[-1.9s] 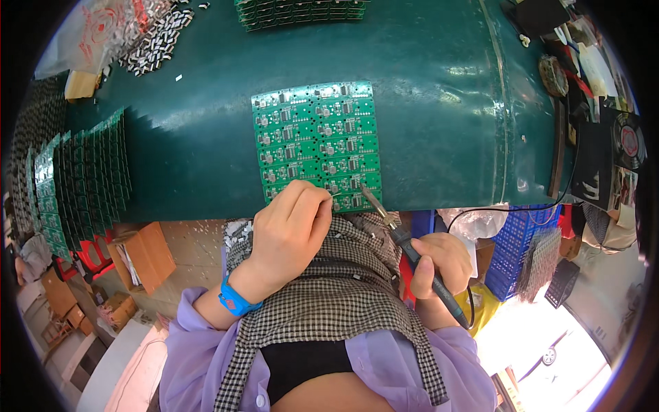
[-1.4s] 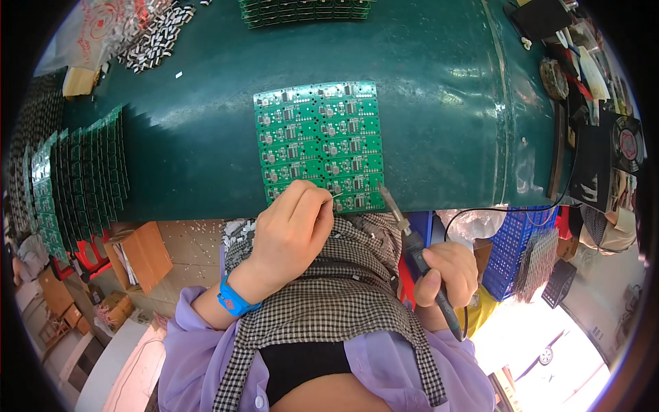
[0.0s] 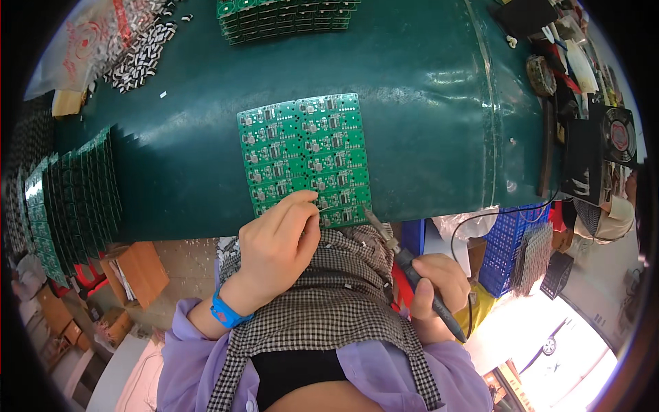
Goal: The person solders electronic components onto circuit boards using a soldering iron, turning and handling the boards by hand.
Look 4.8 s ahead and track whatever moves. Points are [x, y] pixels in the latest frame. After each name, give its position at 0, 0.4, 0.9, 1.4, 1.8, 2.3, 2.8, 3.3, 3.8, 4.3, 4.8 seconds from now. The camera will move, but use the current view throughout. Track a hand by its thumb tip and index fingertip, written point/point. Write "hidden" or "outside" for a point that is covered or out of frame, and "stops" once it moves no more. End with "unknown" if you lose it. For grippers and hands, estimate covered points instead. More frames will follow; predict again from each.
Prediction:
soldering iron: [409, 268] [400, 264] [396, 261] [413, 268] [409, 272] [399, 268] [396, 273] [421, 255] [366, 196] [342, 170] [343, 183]
thin solder wire: [326, 208] [325, 209] [326, 209] [328, 212] [340, 228] [340, 218] [344, 217] [302, 177] [256, 134] [269, 123] [280, 128]
left hand: [311, 217]/[311, 213] [306, 219]/[308, 211] [305, 219]/[309, 213] [309, 224]/[312, 217] [322, 240]/[324, 235] [329, 229]/[328, 227] [332, 227]/[335, 221] [153, 199]/[148, 202] [257, 143]/[250, 136] [261, 134]/[258, 127] [268, 139]/[266, 132]
right hand: [418, 276]/[419, 260] [403, 268]/[404, 254] [399, 269]/[401, 253] [420, 276]/[420, 261] [417, 279]/[416, 265] [406, 273]/[404, 260] [403, 276]/[402, 262] [417, 278]/[428, 257] [375, 207]/[382, 187] [345, 175]/[346, 156] [348, 189]/[349, 172]

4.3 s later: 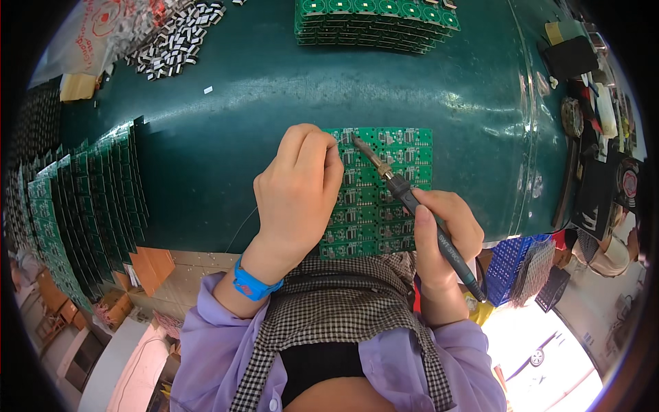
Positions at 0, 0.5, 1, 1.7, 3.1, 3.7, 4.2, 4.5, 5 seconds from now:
soldering iron: [412, 205] [411, 217] [409, 226] [408, 223] [404, 258] [402, 270] [404, 282] [398, 281] [398, 293]
thin solder wire: [339, 142] [349, 149] [346, 160] [345, 156] [348, 196] [348, 211] [353, 225] [350, 224] [347, 237]
left hand: [327, 152]/[327, 146] [334, 158]/[334, 151] [334, 170]/[336, 162] [331, 165]/[334, 159] [338, 202]/[340, 196] [340, 216]/[339, 212] [338, 227]/[339, 223] [339, 230]/[340, 227] [338, 242]/[339, 240]
right hand: [413, 209]/[418, 193] [414, 221]/[419, 207] [410, 230]/[415, 218] [408, 228]/[415, 214] [408, 257]/[410, 249] [406, 271]/[410, 263] [407, 281]/[409, 274] [402, 282]/[403, 275] [403, 292]/[405, 285]

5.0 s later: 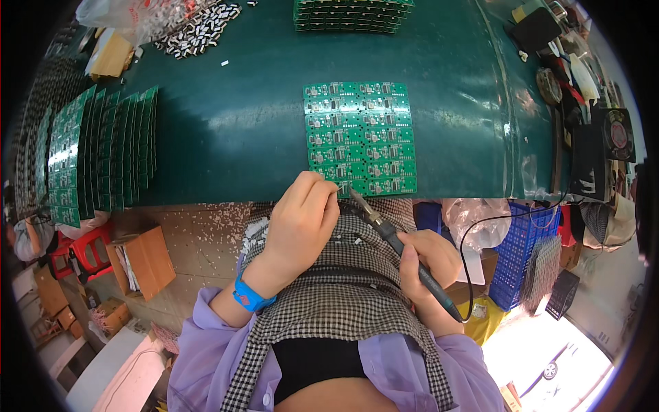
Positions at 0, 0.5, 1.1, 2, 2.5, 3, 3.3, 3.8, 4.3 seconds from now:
soldering iron: [397, 245] [402, 257] [440, 185] [438, 181] [449, 11] outside outside [443, 141] [433, 138]
green circuit board panel: [360, 138] [360, 138] [360, 137] [359, 143] [107, 142] [84, 134] [62, 155] stops
green circuit board panel: outside outside outside outside outside outside outside [366, 164] [369, 162]
left hand: [333, 195]/[334, 190] [330, 201]/[331, 192] [302, 187]/[298, 160] [284, 186]/[284, 166] [89, 218]/[93, 198] [57, 198]/[61, 191] [183, 202]/[155, 192] [288, 178]/[301, 156] [291, 180]/[306, 160]
right hand: [403, 245]/[404, 234] [412, 255]/[414, 243] [421, 195]/[430, 176] [420, 188]/[427, 171] [432, 26]/[428, 7] [404, 12]/outside outside [415, 158]/[422, 145] [412, 162]/[411, 147]

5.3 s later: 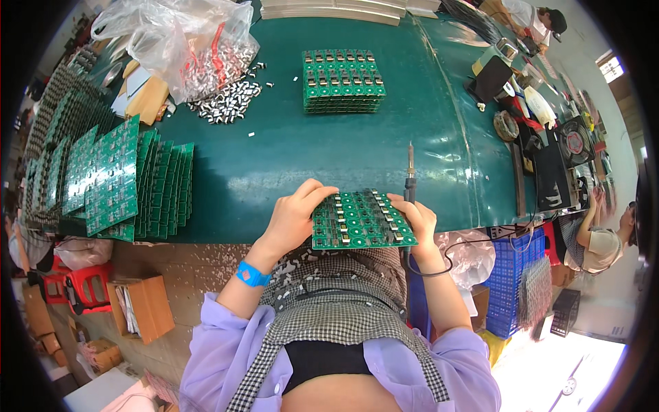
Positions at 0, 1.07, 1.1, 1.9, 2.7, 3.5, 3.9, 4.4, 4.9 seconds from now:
soldering iron: [410, 193] [411, 192] [411, 193] [410, 192] [403, 195] [404, 203] [406, 193] [374, 207] [376, 220]
green circuit board panel: [359, 219] [362, 219] [362, 220] [360, 221] [349, 220] [350, 229] [347, 190] stops
left hand: [321, 212]/[335, 191] [313, 223]/[318, 208] [315, 225]/[322, 209] [321, 232]/[336, 210] [298, 224]/[302, 214] [297, 229]/[296, 225] [296, 172]/[290, 178] [346, 192]/[361, 190] [349, 204]/[365, 204]
right hand: [394, 215]/[394, 203] [396, 214]/[395, 201] [396, 214]/[395, 201] [395, 213]/[394, 201] [388, 215]/[389, 202] [388, 219]/[392, 210] [384, 209]/[392, 200] [350, 231]/[358, 221] [353, 246]/[359, 236]

